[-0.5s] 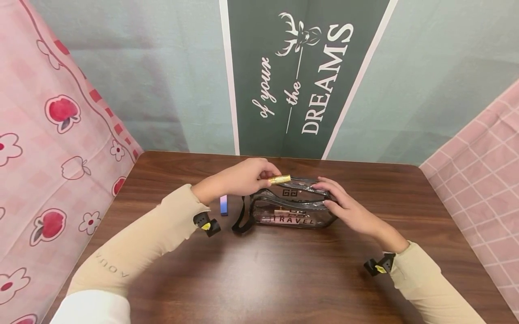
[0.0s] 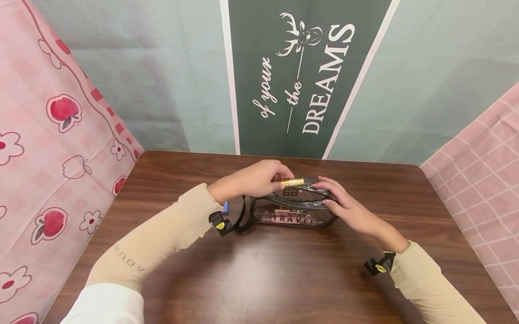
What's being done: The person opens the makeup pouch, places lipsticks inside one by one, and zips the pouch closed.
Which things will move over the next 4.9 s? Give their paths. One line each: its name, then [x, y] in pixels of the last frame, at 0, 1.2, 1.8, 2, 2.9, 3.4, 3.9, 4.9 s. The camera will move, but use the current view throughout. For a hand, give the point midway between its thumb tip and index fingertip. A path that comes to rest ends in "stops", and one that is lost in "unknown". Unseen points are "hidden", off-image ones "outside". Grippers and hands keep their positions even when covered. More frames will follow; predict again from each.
gold lipstick: [293, 183] [295, 189] [289, 215] stops
left hand: [294, 184] [296, 189] [297, 189] [295, 186] [256, 181] [234, 181] [216, 185] [207, 208]

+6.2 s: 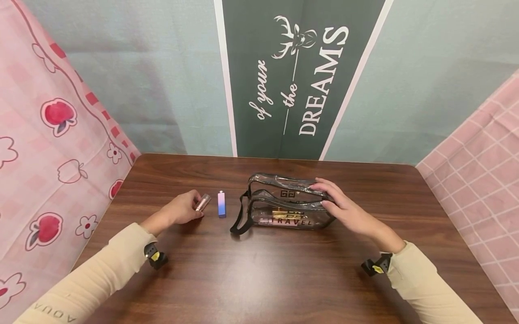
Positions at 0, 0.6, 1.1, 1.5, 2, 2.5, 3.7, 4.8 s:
silver lipstick with clear cap: [201, 204] [202, 204] [200, 200] [199, 197] [198, 189] [198, 180] [202, 171] [243, 171]
left hand: [204, 211] [203, 210] [201, 204] [200, 200] [198, 192] [198, 183] [200, 174] [243, 173]

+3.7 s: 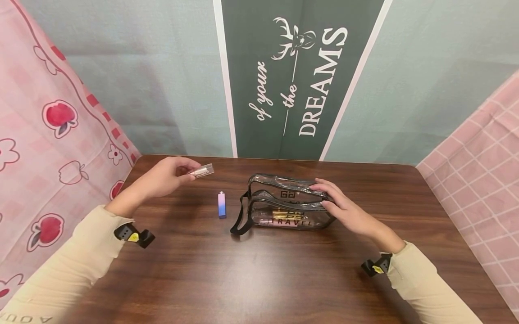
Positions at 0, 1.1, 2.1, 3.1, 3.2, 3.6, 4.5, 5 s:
silver lipstick with clear cap: [202, 172] [243, 172] [289, 182] hidden hidden hidden hidden hidden
left hand: [200, 174] [243, 174] [290, 183] [293, 183] [292, 183] [284, 180] [248, 180] [231, 185]

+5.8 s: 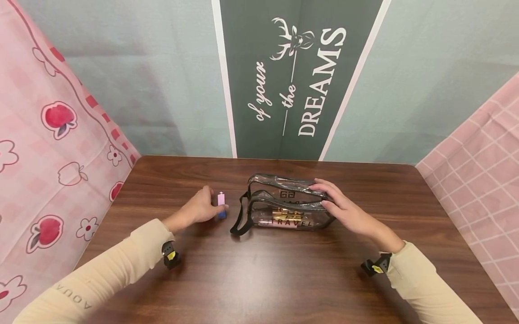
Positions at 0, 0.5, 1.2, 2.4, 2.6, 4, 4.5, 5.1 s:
pink and blue gradient lipstick: [221, 204] [221, 204] [221, 202] [223, 205] [223, 205] [212, 183] [211, 181] [228, 179]
left hand: [223, 203] [225, 206] [223, 207] [224, 210] [224, 209] [215, 186] [214, 183] [231, 181]

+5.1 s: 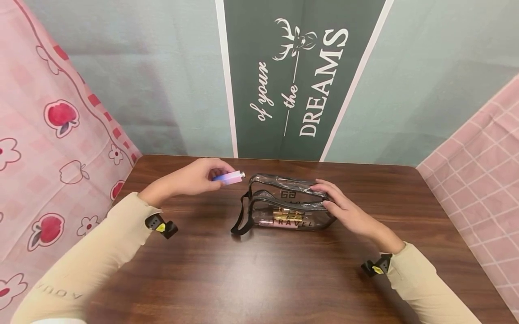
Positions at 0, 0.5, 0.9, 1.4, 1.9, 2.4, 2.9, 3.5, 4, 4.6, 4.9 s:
pink and blue gradient lipstick: [230, 178] [257, 178] [282, 185] [290, 189] [282, 199] stops
left hand: [232, 180] [261, 181] [288, 188] [296, 190] [298, 189] [297, 190] [291, 186] [279, 186] [279, 192] [279, 197] [280, 197]
right hand: [323, 197] [323, 197] [324, 197] [324, 197] [323, 197] [324, 197] [324, 198] [323, 197] [323, 198] [327, 194] [336, 187]

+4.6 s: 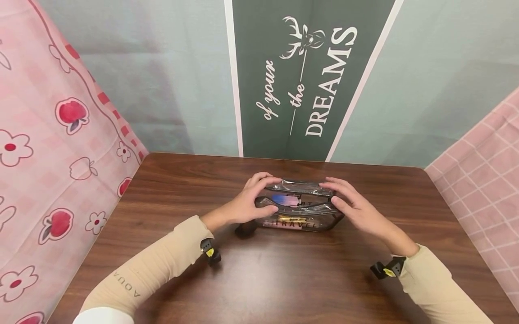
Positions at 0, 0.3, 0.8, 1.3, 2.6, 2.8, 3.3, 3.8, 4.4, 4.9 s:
right hand: [333, 194] [342, 187] [346, 202] [345, 205] [346, 215] [346, 215] [347, 216] [346, 214] [342, 216] [343, 217]

